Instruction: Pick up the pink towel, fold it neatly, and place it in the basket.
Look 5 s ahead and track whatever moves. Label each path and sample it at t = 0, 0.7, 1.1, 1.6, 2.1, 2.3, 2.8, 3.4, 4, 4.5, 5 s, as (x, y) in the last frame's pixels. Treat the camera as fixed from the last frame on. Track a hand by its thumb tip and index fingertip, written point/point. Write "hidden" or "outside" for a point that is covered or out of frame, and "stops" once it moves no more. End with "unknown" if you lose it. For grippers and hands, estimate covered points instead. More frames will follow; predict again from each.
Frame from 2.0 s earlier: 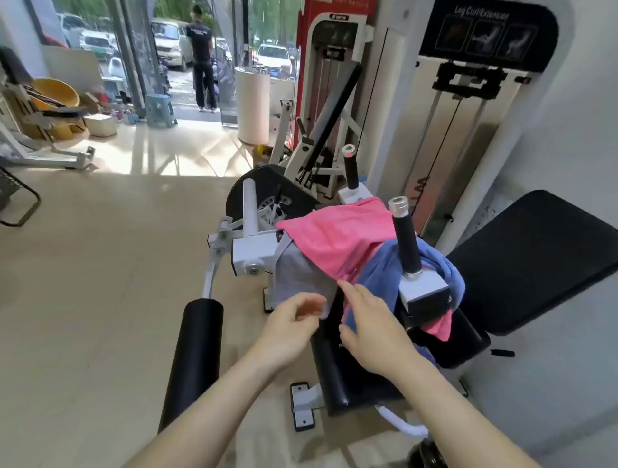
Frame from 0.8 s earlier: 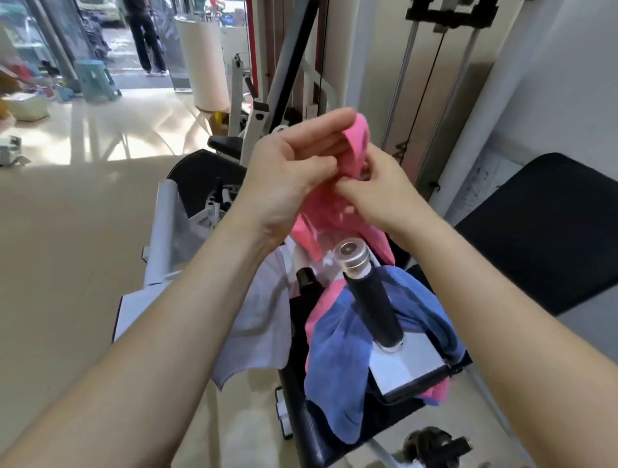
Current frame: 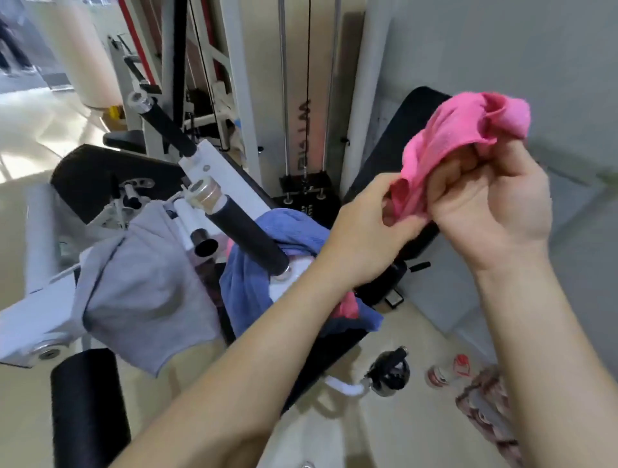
pink towel: (454, 130) outside outside hidden hidden hidden outside outside outside outside outside
left hand: (422, 219)/(412, 195) outside outside unknown
right hand: (484, 131)/(476, 127) outside outside unknown

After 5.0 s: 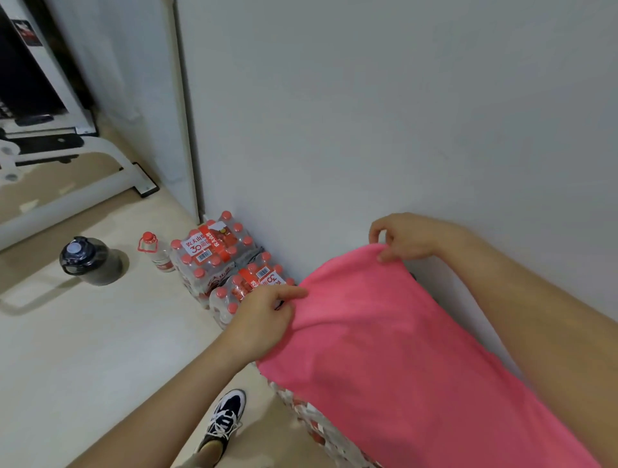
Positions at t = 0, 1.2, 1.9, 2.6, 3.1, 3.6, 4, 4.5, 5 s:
pink towel: (420, 376) (427, 394) (480, 452) (484, 443) (487, 444) (497, 458) outside (469, 421) (408, 368)
left hand: (287, 300)/(307, 287) (495, 422)/(510, 402) (530, 397)/(546, 396) outside outside outside outside (448, 413)/(495, 418) (337, 327)/(332, 304)
right hand: (379, 259)/(374, 247) outside outside outside outside outside outside (537, 325)/(526, 315) (471, 338)/(485, 313)

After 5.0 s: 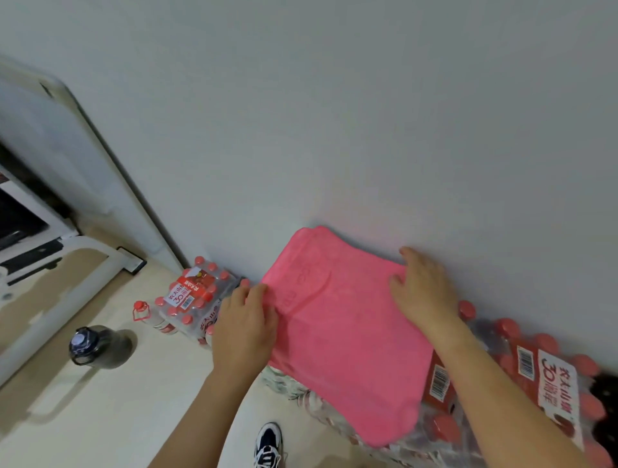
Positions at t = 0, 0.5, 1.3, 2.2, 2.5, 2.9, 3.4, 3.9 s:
pink towel: (348, 323) (353, 327) (362, 346) (368, 336) (374, 344) (378, 351) (386, 336) (378, 311)
left hand: (269, 309)/(264, 292) (273, 300)/(282, 281) (305, 262)/(312, 251) (338, 260)/(345, 253) (352, 262)/(354, 260) (364, 271)/(352, 269) (332, 310)/(308, 320) (282, 275)/(268, 271)
right hand: (397, 277)/(407, 251) (425, 294)/(430, 293) (346, 258)/(354, 244) (349, 255)/(349, 250) (352, 251)/(354, 246) (352, 252)/(346, 249) (397, 213)/(398, 208) (483, 201)/(482, 195)

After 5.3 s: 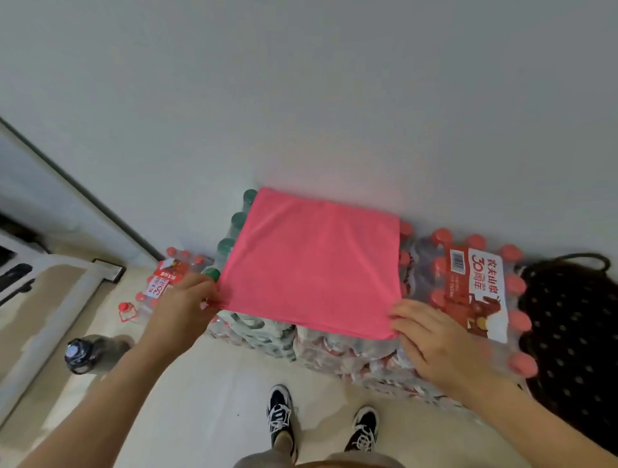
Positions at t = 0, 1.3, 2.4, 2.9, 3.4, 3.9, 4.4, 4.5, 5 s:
pink towel: (317, 262) (316, 281) (326, 258) (325, 256) (322, 259) (347, 180) (334, 263) stops
left hand: (218, 315)/(218, 307) (218, 311)/(218, 308) (262, 210)/(255, 214) (264, 208)/(254, 208) (263, 209)/(264, 210) (252, 181)/(253, 166) (255, 272)/(274, 261) (321, 290)/(329, 288) (386, 337)/(390, 330)
right hand: (395, 324)/(391, 324) (403, 334)/(402, 340) (411, 242)/(407, 239) (407, 240)/(408, 236) (390, 250)/(386, 240) (437, 206)/(441, 194) (401, 306)/(408, 287) (408, 279)/(413, 263) (405, 246)/(404, 241)

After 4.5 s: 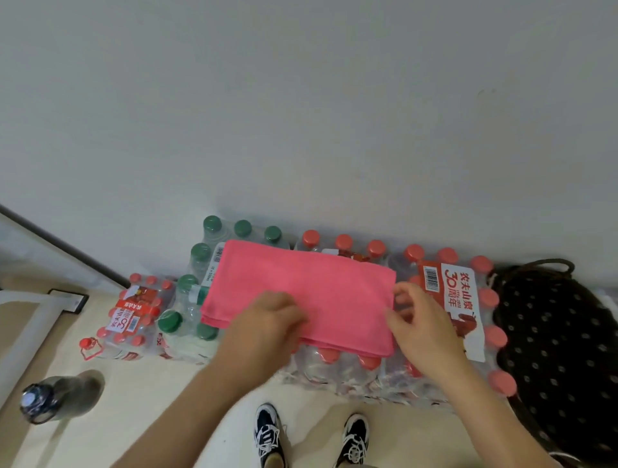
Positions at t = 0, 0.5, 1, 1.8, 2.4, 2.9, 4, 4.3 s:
pink towel: (304, 294) (302, 293) (307, 293) (334, 299) (397, 295) (401, 294) (392, 301) (395, 298)
left hand: (293, 328)/(301, 325) (366, 367)/(369, 362) (377, 378)/(390, 362) (268, 264)/(255, 270) (319, 300)/(304, 302) (315, 303)/(304, 298) (328, 282)/(305, 262) (336, 273)/(333, 268)
right hand: (383, 305)/(387, 288) (378, 268)/(377, 261) (391, 274)/(386, 269) (414, 261)/(409, 255) (400, 317)/(399, 299) (350, 330)/(351, 315) (359, 301)/(371, 272) (404, 295)/(405, 267)

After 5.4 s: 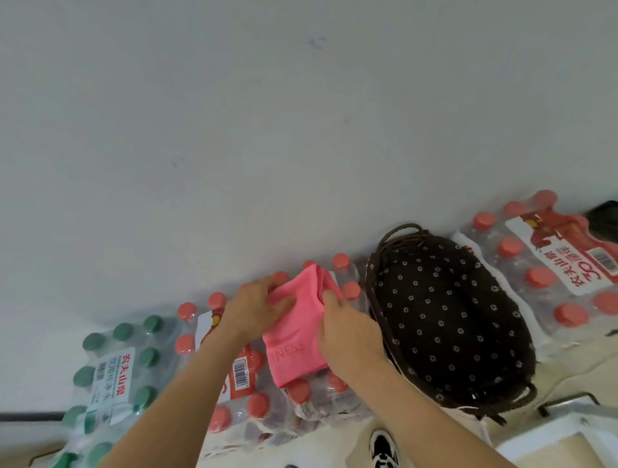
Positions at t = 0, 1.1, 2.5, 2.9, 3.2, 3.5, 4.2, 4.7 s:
pink towel: (301, 326) (319, 364) (291, 262) (321, 341) (326, 342) (321, 338) (311, 281) (320, 322)
left hand: (292, 295)/(282, 294) (297, 307)/(292, 292) (258, 304)/(263, 292) (315, 344)/(314, 333) (317, 337)/(314, 302) (291, 324)/(267, 292) (277, 307)/(274, 296) (293, 346)/(282, 343)
right hand: (327, 310)/(322, 295) (326, 320)/(335, 307) (333, 291)/(332, 276) (322, 329)/(323, 320) (330, 324)/(330, 291) (325, 326)/(346, 270) (356, 301)/(338, 273) (354, 336)/(353, 337)

